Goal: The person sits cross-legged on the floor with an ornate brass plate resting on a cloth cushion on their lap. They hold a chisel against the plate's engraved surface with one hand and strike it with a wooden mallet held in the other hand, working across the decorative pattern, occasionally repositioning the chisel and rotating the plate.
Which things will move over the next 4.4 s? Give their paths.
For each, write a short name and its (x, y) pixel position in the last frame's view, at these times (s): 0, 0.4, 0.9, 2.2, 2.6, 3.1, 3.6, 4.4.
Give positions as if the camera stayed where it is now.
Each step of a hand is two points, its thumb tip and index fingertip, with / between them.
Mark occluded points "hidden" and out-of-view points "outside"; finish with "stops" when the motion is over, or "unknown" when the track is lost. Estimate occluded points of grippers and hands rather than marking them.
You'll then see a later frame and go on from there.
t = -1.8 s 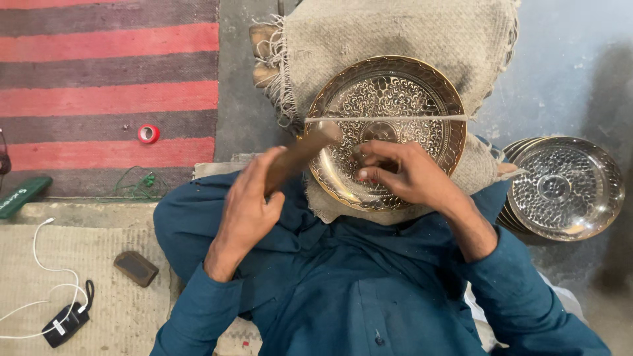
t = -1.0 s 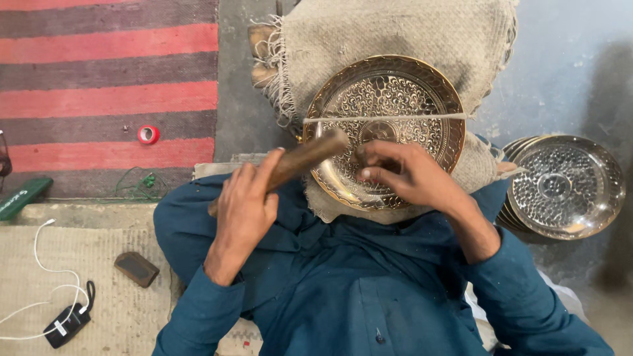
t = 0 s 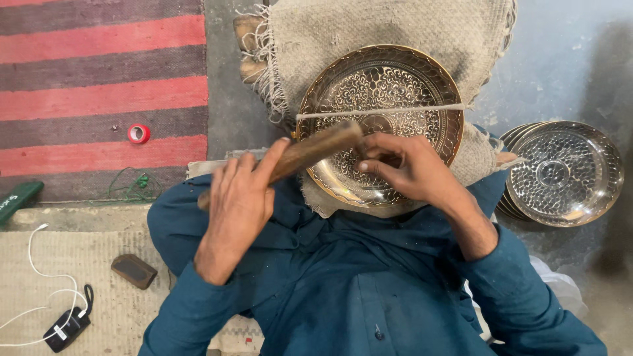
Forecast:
wooden mallet stick: (289, 161) (295, 151) (290, 156) (288, 155) (280, 140) (297, 135) (290, 141) (292, 148)
small metal chisel: (361, 153) (361, 151) (362, 149) (361, 149) (369, 144) stops
left hand: (270, 184)/(275, 132) (277, 187)/(275, 138) (274, 184)/(277, 134) (269, 177)/(273, 133) (267, 183)/(263, 136) (275, 176)/(277, 119) (265, 168)/(278, 121) (275, 165)/(287, 116)
right hand: (363, 167)/(359, 145) (365, 162)/(361, 140) (366, 163)/(363, 141) (363, 164)/(359, 144) (368, 161)/(367, 142) (369, 163)/(368, 142) (370, 156)/(369, 134) (369, 157)/(367, 135)

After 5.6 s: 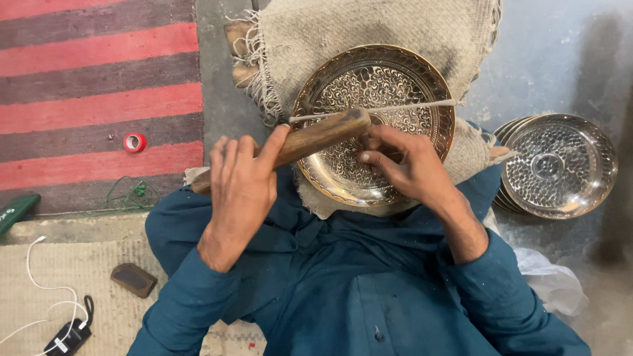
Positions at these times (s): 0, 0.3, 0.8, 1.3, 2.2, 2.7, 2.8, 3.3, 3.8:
wooden mallet stick: (289, 148) (286, 128) (302, 139) (292, 149) (298, 148) (303, 139) (298, 149) (301, 135) (294, 148)
small metal chisel: (364, 144) (363, 144) (376, 148) (376, 152) (374, 151) stops
left hand: (273, 167)/(279, 119) (271, 165)/(274, 115) (281, 182)/(281, 130) (272, 167)/(295, 117) (278, 162)/(298, 114) (282, 167)/(292, 115) (278, 163)/(295, 117) (281, 166)/(288, 115) (275, 165)/(291, 116)
right hand: (362, 158)/(361, 134) (362, 159)/(362, 138) (375, 163)/(374, 138) (373, 166)/(374, 148) (370, 163)/(377, 142) (370, 161)/(373, 140) stops

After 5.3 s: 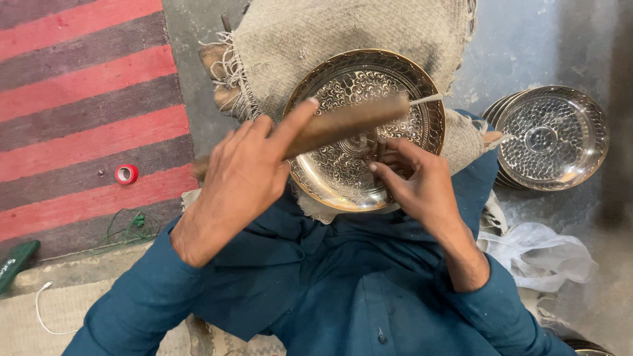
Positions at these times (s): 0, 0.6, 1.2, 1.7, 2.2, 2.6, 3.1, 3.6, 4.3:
wooden mallet stick: (309, 133) (315, 140) (298, 153) (311, 133) (294, 154) (296, 153) (289, 149) (295, 174) (292, 168)
small metal chisel: (379, 154) (377, 150) (377, 152) (376, 150) (376, 151) (376, 152) (378, 150) (363, 153) (360, 153)
left hand: (281, 159)/(308, 104) (287, 170)/(304, 109) (278, 160)/(303, 112) (282, 164)/(291, 116) (276, 157)/(290, 123) (277, 156)/(289, 123) (268, 162)/(278, 121) (287, 215)/(278, 170) (275, 199)/(269, 150)
right hand: (375, 167)/(377, 143) (372, 166)/(378, 139) (373, 165)/(378, 139) (372, 166)/(377, 140) (372, 164)/(378, 143) (372, 164)/(376, 142) (375, 164)/(375, 142) (363, 168)/(359, 142) (360, 168)/(358, 141)

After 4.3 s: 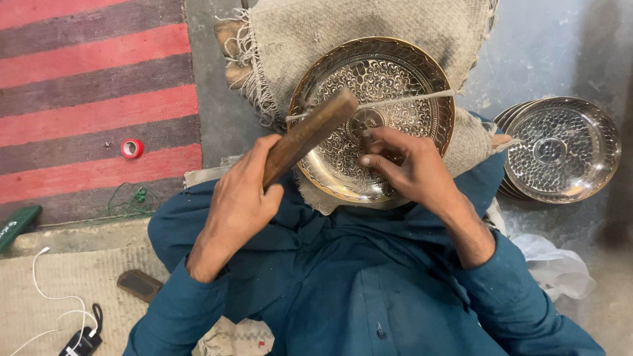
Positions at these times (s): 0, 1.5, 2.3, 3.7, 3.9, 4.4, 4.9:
wooden mallet stick: (295, 145) (293, 130) (295, 131) (329, 259) stops
small metal chisel: (365, 146) (365, 147) (368, 143) (468, 84) (470, 81) (457, 107) (443, 136)
left hand: (276, 185)/(275, 134) (273, 177)/(275, 134) (276, 176)/(272, 130) (347, 190)/(325, 189) (305, 156)/(297, 147) (296, 145)/(302, 154) (303, 238)/(300, 236)
right hand: (364, 162)/(364, 134) (364, 163)/(364, 138) (366, 159)/(365, 136) (452, 90)/(449, 80) (454, 87)/(451, 81) (493, 100)/(491, 103) (444, 142)/(438, 123)

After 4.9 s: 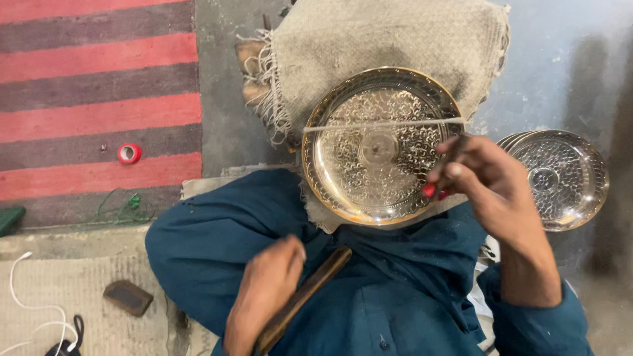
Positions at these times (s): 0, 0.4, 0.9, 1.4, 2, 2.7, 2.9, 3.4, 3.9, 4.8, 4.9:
wooden mallet stick: (303, 298) (304, 293) (277, 230) (293, 198) (283, 198) (284, 192) (281, 195) (281, 177) (277, 176) (282, 186) (272, 175)
small metal chisel: (447, 163) (381, 169) (351, 176) (349, 180) (354, 174) (353, 174) (352, 173) (351, 174) (351, 174) (353, 171) (356, 167)
left hand: (300, 255)/(297, 253) (297, 315)/(288, 285) (287, 263)/(277, 237) (286, 237)/(279, 188) (273, 227)/(267, 179) (269, 219)/(267, 166) (269, 216)/(269, 167) (270, 213)/(274, 169) (275, 212)/(270, 163) (268, 211)/(265, 165) (271, 213)/(259, 165)
right hand: (449, 169)/(443, 150) (383, 178)/(379, 163) (359, 189)/(347, 167) (357, 194)/(348, 171) (358, 188)/(347, 166) (356, 188)/(349, 164) (357, 186)/(350, 164) (355, 189)/(348, 167) (357, 186)/(346, 165) (359, 185)/(351, 164) (362, 180)/(355, 158)

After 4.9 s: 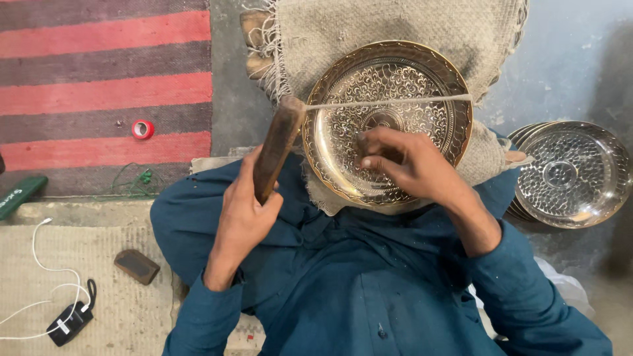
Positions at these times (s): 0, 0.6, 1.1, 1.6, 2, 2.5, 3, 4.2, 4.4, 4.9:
wooden mallet stick: (275, 153) (284, 146) (283, 145) (286, 156) (280, 147) (284, 160) (287, 153) (301, 126) (300, 134) (302, 138)
left hand: (274, 192)/(264, 144) (273, 191)/(273, 138) (274, 186)/(278, 135) (275, 183)/(264, 135) (274, 177)/(265, 130) (266, 180)/(273, 135) (267, 173)/(280, 123) (271, 168)/(288, 119) (273, 164)/(289, 119) (280, 167)/(283, 118)

